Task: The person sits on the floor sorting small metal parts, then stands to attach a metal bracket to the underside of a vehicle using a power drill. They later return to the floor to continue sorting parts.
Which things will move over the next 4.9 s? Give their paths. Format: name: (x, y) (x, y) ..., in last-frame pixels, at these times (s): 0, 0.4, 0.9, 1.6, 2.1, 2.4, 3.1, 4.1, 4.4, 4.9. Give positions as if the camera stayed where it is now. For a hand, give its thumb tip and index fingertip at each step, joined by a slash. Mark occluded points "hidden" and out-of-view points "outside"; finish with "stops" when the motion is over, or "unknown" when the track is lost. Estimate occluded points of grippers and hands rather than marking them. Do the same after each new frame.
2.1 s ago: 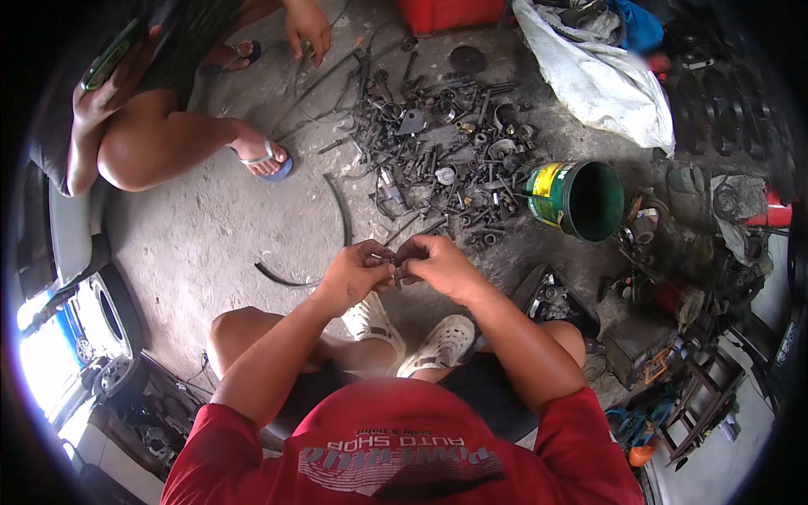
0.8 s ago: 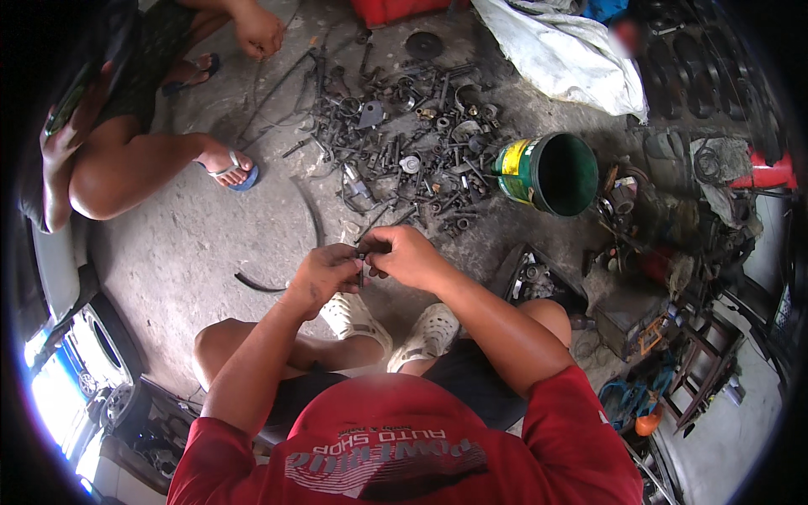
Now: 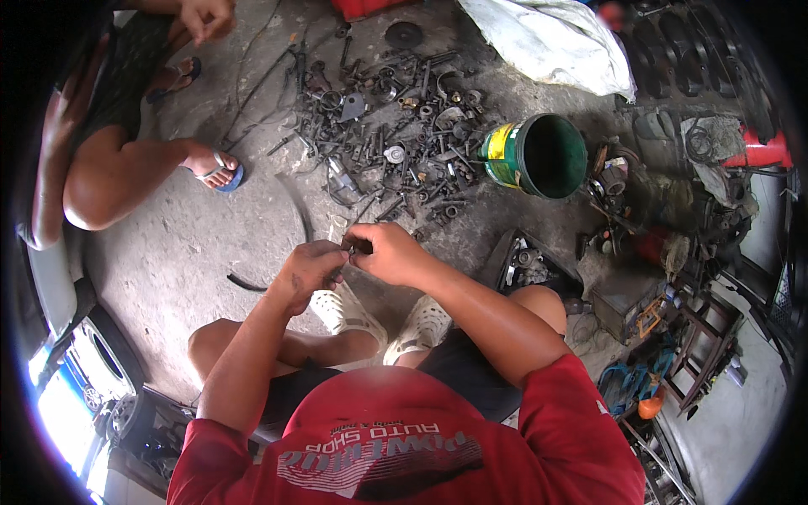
handful of dark bolts: (346, 255) (349, 254) (337, 263) (299, 235) (295, 234) (291, 234) (308, 248) (348, 249) (341, 251) (340, 249)
left hand: (345, 256)/(346, 259) (342, 257)/(344, 258) (339, 245)/(335, 251) (298, 210)/(309, 208) (294, 210)/(309, 203) (292, 208)/(307, 201) (315, 229)/(324, 220) (355, 254)/(357, 247) (360, 262)/(356, 246) (361, 261)/(354, 247)
right hand: (355, 258)/(349, 245) (364, 252)/(364, 241) (359, 290)/(362, 281) (439, 236)/(443, 210) (427, 200)/(427, 192) (439, 206)/(439, 198) (407, 200)/(403, 193) (370, 234)/(366, 226) (372, 230)/(375, 223) (363, 244)/(365, 227)

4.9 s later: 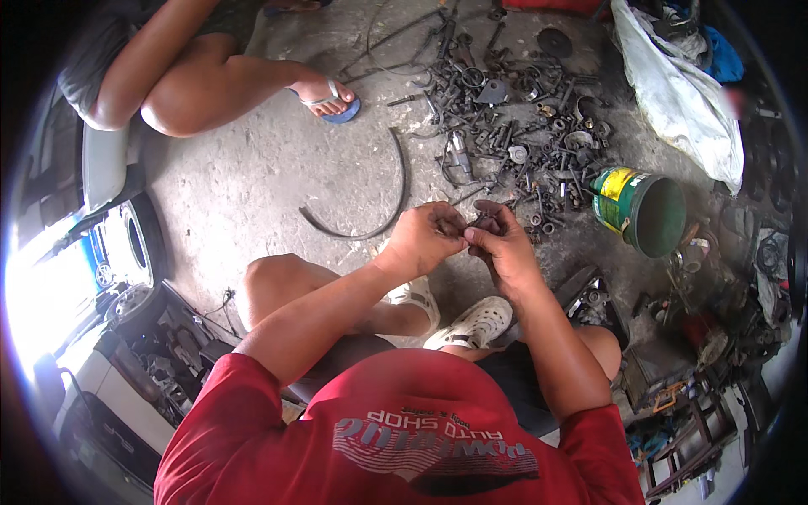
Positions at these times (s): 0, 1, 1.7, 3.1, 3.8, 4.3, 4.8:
left hand: (462, 244)/(459, 228) (455, 241)/(456, 226) (462, 239)/(449, 229) (451, 233)/(443, 227) (455, 224)/(449, 217) stops
right hand: (472, 229)/(477, 213) (472, 234)/(472, 216) (493, 216)/(482, 217) (466, 236)/(460, 219) (462, 239)/(472, 221) (462, 235)/(468, 220) (461, 234)/(466, 216)

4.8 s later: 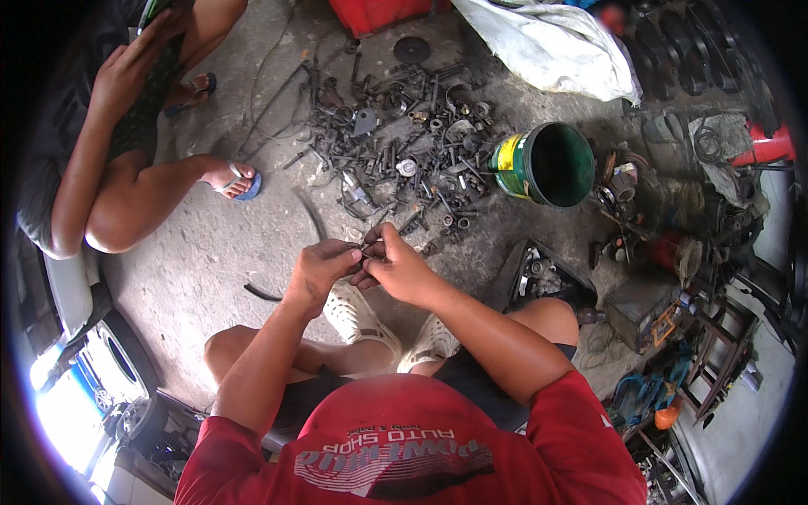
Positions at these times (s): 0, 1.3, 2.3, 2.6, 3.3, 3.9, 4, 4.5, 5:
handful of dark bolts: (355, 256) (344, 252) (346, 255) (348, 257) (328, 246) (367, 299) (358, 335) outside hidden
dark bolt with nut: (370, 251) (365, 255) (368, 259) (366, 257) (372, 262) (403, 295) (395, 334) outside outside
left hand: (356, 253)/(358, 252) (349, 256)/(349, 245) (351, 251)/(346, 258) (356, 260)/(354, 258) (351, 253)/(344, 243) (385, 308)/(377, 295) (377, 342)/(368, 333) outside unknown
right hand: (368, 263)/(367, 245) (367, 263)/(360, 261) (367, 269)/(371, 259) (361, 265)/(365, 267) (372, 270)/(371, 263) (385, 297)/(380, 304) (379, 334)/(376, 343) outside outside

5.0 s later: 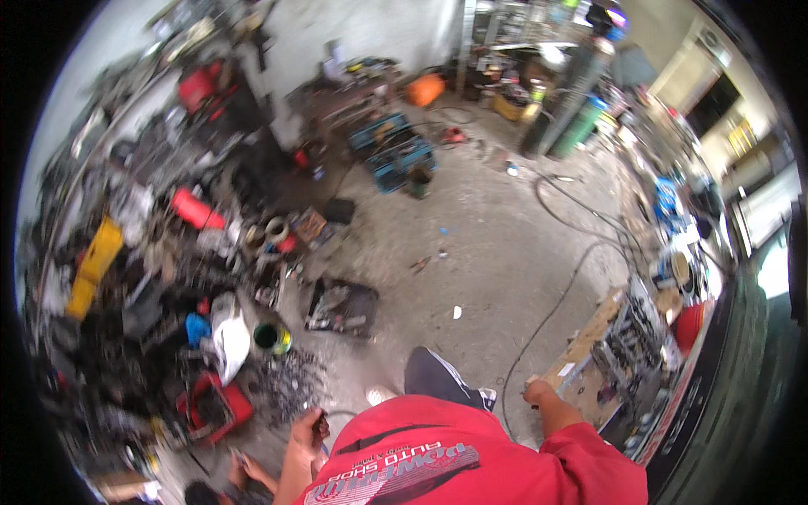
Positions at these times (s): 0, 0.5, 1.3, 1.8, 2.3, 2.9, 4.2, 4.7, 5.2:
handful of dark bolts: (318, 429) (425, 320) (533, 166) hidden hidden hidden hidden hidden hidden
dark bolt with nut: (461, 373) (551, 371) (609, 293) hidden hidden hidden (690, 167) (698, 180) (713, 180)
left hand: (317, 409)/(321, 415) (427, 305)/(419, 310) (542, 166)/(536, 168) (591, 144)/(587, 144) (606, 133)/(605, 129) (667, 138)/(663, 136) (664, 118)/(661, 118) (664, 131)/(660, 130) (687, 154)/(683, 154)
right hand: (527, 394)/(531, 398) (549, 381)/(549, 380) (607, 296)/(606, 296) (614, 252)/(612, 259) (635, 217)/(633, 221) (663, 199)/(662, 203) (689, 165)/(689, 168) (698, 178)/(697, 181) (713, 178)/(713, 180)

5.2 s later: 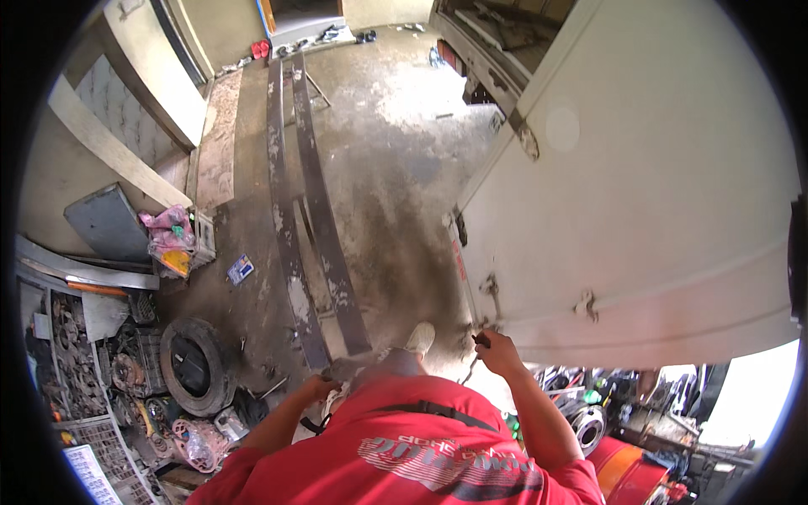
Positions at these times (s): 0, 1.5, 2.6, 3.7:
dark bolt with nut: (480, 340) hidden (460, 79) (433, 23)
left hand: (340, 388)/(333, 393) (351, 81)/(346, 84) (390, 30)/(390, 36) (431, 19)/(437, 29)
right hand: (477, 348)/(480, 341) (353, 297)/(349, 298) (456, 76)/(460, 80) (429, 21)/(434, 23)

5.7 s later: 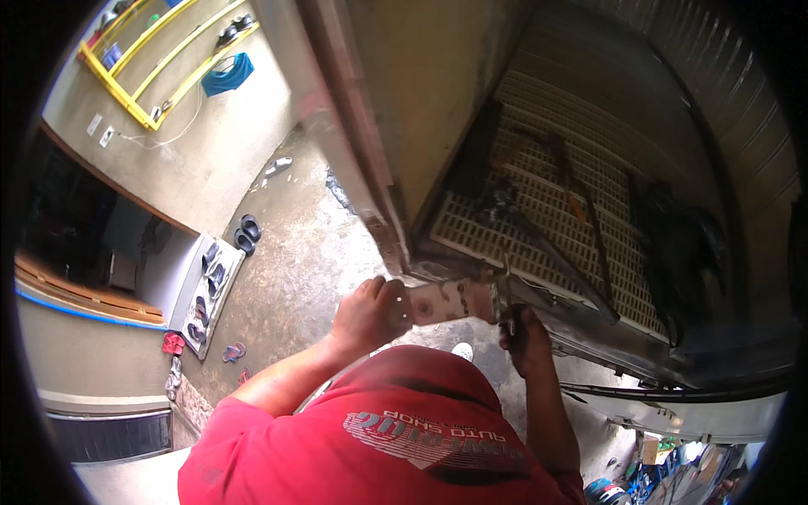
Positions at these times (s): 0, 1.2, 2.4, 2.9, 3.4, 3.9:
metal hinge bracket: (452, 300) (356, 295) (355, 310) (365, 292) (356, 293) (340, 295)
left hand: (404, 322)/(398, 289) (357, 353)/(360, 306) (342, 349)/(348, 306) (341, 326)/(361, 303) (336, 320)/(362, 286) (313, 322)/(348, 285)
right hand: (529, 307)/(513, 310) (419, 298)/(418, 298) (401, 271)/(388, 276) (397, 261)/(384, 261) (415, 299)/(420, 287) (426, 320)/(423, 311)

